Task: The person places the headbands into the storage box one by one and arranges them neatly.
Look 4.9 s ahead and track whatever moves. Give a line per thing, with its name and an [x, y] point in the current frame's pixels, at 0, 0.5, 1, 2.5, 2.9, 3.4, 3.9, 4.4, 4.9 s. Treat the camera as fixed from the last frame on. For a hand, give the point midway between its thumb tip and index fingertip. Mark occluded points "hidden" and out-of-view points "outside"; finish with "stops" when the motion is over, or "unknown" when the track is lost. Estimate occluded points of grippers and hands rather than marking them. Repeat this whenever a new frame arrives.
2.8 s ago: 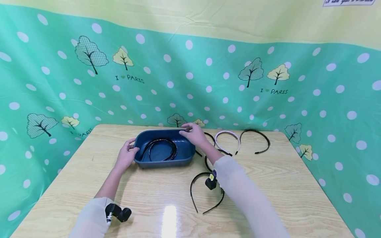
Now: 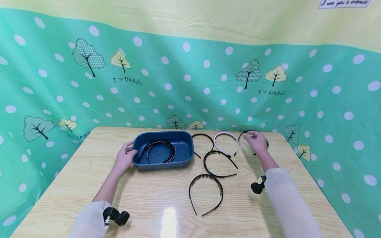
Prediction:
right hand: [245, 134] [257, 141] [262, 148] [255, 154] [254, 153] [255, 151] [256, 150] stops

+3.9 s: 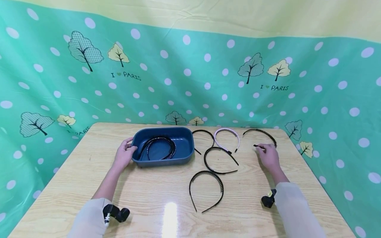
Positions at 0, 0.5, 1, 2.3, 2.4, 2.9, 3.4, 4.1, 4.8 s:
black toothed headband: [263, 131] [261, 129] [260, 126] [247, 121] [246, 121] [240, 121] [232, 120] [224, 120] [216, 119]
right hand: [257, 147] [257, 145] [257, 145] [246, 145] [245, 145] [240, 147] [232, 147] [224, 147] [216, 146]

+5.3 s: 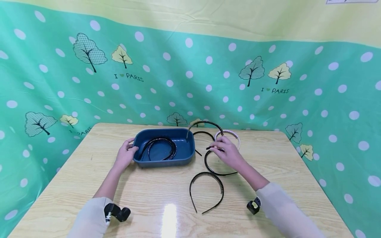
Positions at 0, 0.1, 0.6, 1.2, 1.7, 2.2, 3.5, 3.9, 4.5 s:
black toothed headband: [208, 122] [207, 122] [199, 123] [189, 125] [183, 127] [176, 128] [164, 131] [163, 133] [161, 135]
right hand: [208, 149] [207, 149] [199, 151] [189, 153] [183, 155] [176, 155] [162, 157] stops

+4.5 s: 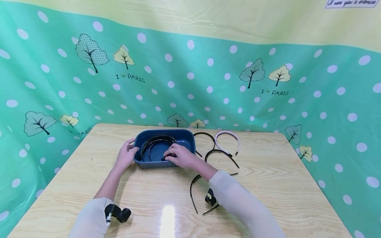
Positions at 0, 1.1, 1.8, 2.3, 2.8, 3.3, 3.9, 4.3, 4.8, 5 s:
right hand: [162, 159] [162, 160] [162, 160] [163, 160] [163, 158] [166, 153] [177, 146] [187, 142] [199, 138] [205, 138]

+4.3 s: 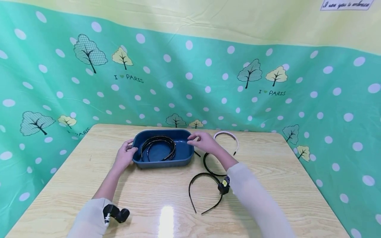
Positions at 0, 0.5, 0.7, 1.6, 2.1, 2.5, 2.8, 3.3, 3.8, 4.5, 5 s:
right hand: [185, 141] [197, 138] [203, 138] [227, 138] [237, 143] [238, 144] [237, 146] [236, 147] [235, 148] [237, 149] [241, 149]

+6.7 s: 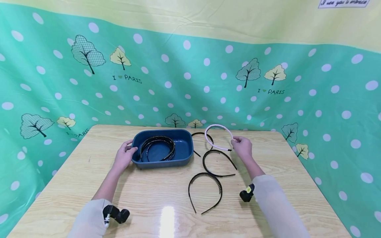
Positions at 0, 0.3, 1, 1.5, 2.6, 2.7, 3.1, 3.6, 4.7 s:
pale pink headband: [220, 126] [216, 125] [209, 124] [203, 123] [179, 125] [177, 126] [171, 127] [165, 132] [164, 138]
right hand: [231, 140] [228, 139] [221, 137] [214, 137] [191, 136] [189, 136] [182, 137] [176, 140] [169, 153]

